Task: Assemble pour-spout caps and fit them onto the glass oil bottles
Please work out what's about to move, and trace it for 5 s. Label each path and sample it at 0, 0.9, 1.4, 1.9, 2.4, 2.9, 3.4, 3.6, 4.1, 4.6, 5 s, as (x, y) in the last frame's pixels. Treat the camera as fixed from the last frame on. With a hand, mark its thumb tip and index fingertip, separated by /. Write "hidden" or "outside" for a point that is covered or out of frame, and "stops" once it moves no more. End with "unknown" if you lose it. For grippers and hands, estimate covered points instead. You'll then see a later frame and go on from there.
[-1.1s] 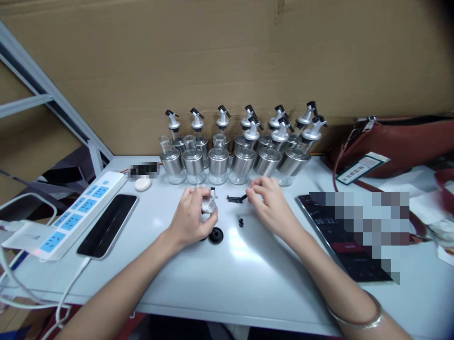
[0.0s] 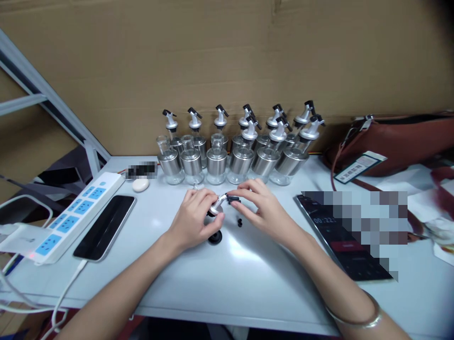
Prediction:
silver pour spout: (216, 206) (220, 208) (220, 207) (219, 205) (220, 205) (220, 205) (220, 205) (222, 203) (228, 206) (223, 207) (224, 212)
small black rubber plug: (226, 195) (250, 223) (263, 237) (248, 215) (240, 217) (245, 217) (239, 222) hidden hidden hidden hidden
left hand: (221, 211)/(221, 205) (223, 213)/(224, 204) (221, 212)/(224, 202) (220, 210)/(223, 200) (220, 211)/(223, 200) (221, 210)/(223, 201) (221, 211)/(225, 201) (222, 210)/(223, 205) (226, 212)/(228, 205) (223, 211)/(218, 212) (223, 210)/(215, 221)
right hand: (235, 201)/(226, 196) (240, 201)/(236, 208) (257, 228)/(261, 221) (258, 219)/(246, 221) (254, 219)/(237, 218) (256, 219)/(245, 222) (249, 225)/(236, 222) (242, 222)/(232, 211) (230, 201)/(233, 206) (228, 202)/(232, 205) (225, 206)/(238, 211)

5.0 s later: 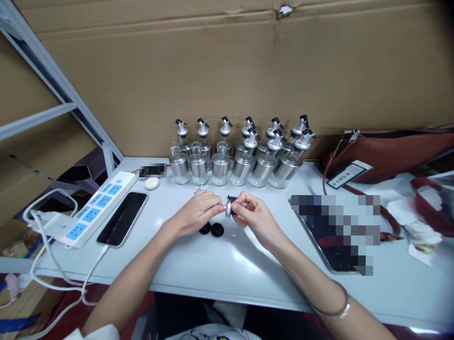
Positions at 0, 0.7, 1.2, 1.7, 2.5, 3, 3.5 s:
silver pour spout: (227, 208) (227, 206) (226, 207) (221, 208) (205, 185) (211, 188) hidden
round black stopper: hidden (234, 205) (233, 209) (227, 210) (243, 199) (233, 212) (221, 214)
left hand: (226, 206)/(219, 216) (223, 203)/(218, 211) (224, 209)/(214, 213) (220, 199)/(203, 211) (205, 186)/(205, 186) (216, 205)/(219, 190) (212, 199)/(215, 196)
right hand: (228, 202)/(238, 208) (231, 194)/(232, 202) (229, 196)/(236, 209) (225, 201)/(235, 211) (243, 205)/(240, 200) (237, 218)/(232, 215) (226, 216)/(217, 213)

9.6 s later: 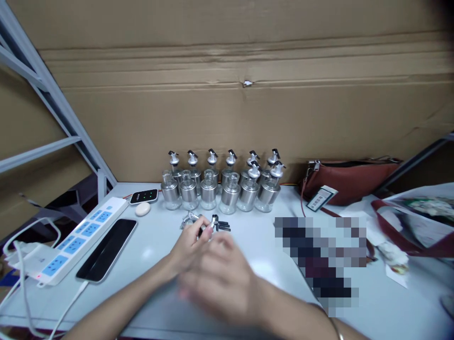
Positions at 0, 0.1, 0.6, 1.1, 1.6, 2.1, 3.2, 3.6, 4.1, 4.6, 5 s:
silver pour spout: (206, 228) (207, 227) (211, 234) (201, 223) (202, 225) (202, 226) (208, 234) (209, 241) (202, 232) stops
black flip lever: (215, 220) (213, 221) (217, 227) (239, 258) (245, 244) (234, 234) hidden hidden (224, 228) stops
small black rubber plug: hidden hidden hidden (205, 215) (206, 217) (206, 217) (214, 227) (221, 229) (230, 231) (233, 236) (232, 240)
left hand: (213, 226)/(209, 233) (211, 230)/(208, 233) (214, 243)/(210, 243) (205, 227)/(202, 227) (206, 230)/(203, 229) (206, 230)/(203, 229) (207, 236)/(208, 237) (206, 241)/(210, 242) (204, 232)/(205, 229) stops

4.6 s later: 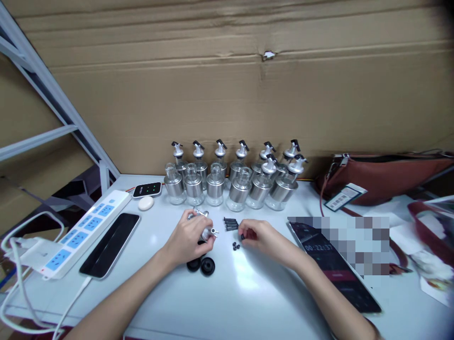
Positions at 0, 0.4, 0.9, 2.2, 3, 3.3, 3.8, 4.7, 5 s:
silver pour spout: (208, 233) (208, 232) (208, 234) (218, 239) (219, 234) (218, 237) (192, 218) (195, 214) (194, 212)
small black rubber plug: (242, 237) (240, 241) (235, 247) hidden hidden hidden hidden hidden hidden
round black stopper: hidden hidden hidden (225, 242) (227, 236) (225, 239) (221, 244) (215, 252) (215, 253)
left hand: (209, 233)/(212, 230) (209, 232)/(212, 229) (209, 233)/(213, 230) (215, 239)/(207, 239) (214, 233)/(210, 239) (214, 238)/(209, 238) (188, 204)/(185, 223) (201, 216)/(199, 205) (198, 213)/(199, 205)
right hand: (247, 242)/(241, 240) (247, 243)/(236, 245) (240, 253)/(228, 251) (221, 240)/(233, 244) (222, 243)/(225, 234) (223, 239)/(229, 242) (227, 249)/(218, 250) (221, 255)/(206, 242) (257, 205)/(257, 193)

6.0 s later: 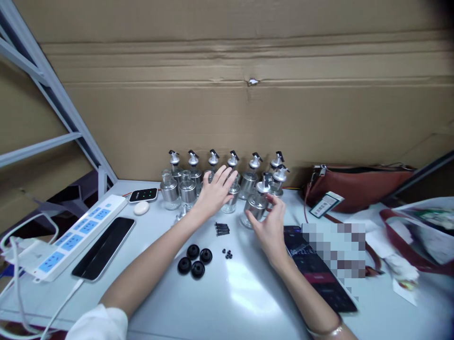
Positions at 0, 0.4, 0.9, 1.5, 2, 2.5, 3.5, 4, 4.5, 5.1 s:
glass oil bottle with steel sleeve: (255, 206) (245, 214) (243, 223) (258, 248) (264, 251) (253, 212) (248, 195) stops
silver pour spout: (265, 184) (232, 202) (221, 213) (226, 217) (226, 211) (211, 203) (203, 237) (210, 242) (198, 227) (200, 228)
black flip lever: (267, 177) (227, 198) (210, 207) (216, 207) (215, 211) (207, 207) (211, 237) (217, 236) (231, 221) (225, 234)
left hand: (232, 194)/(236, 173) (239, 207)/(220, 218) (227, 208)/(211, 223) (232, 210)/(220, 228) (233, 211)/(221, 215) (211, 207)/(212, 201) (204, 236)/(206, 235) (209, 242)/(214, 240) (198, 227)/(200, 228) (199, 229)/(203, 229)
right hand: (250, 208)/(264, 195) (242, 218)/(241, 202) (243, 231)/(237, 211) (257, 272)/(243, 245) (266, 261)/(240, 229) (248, 209)/(256, 197) (252, 209)/(250, 201) (212, 240)/(226, 250) (238, 220)/(241, 233) (234, 235)/(230, 240)

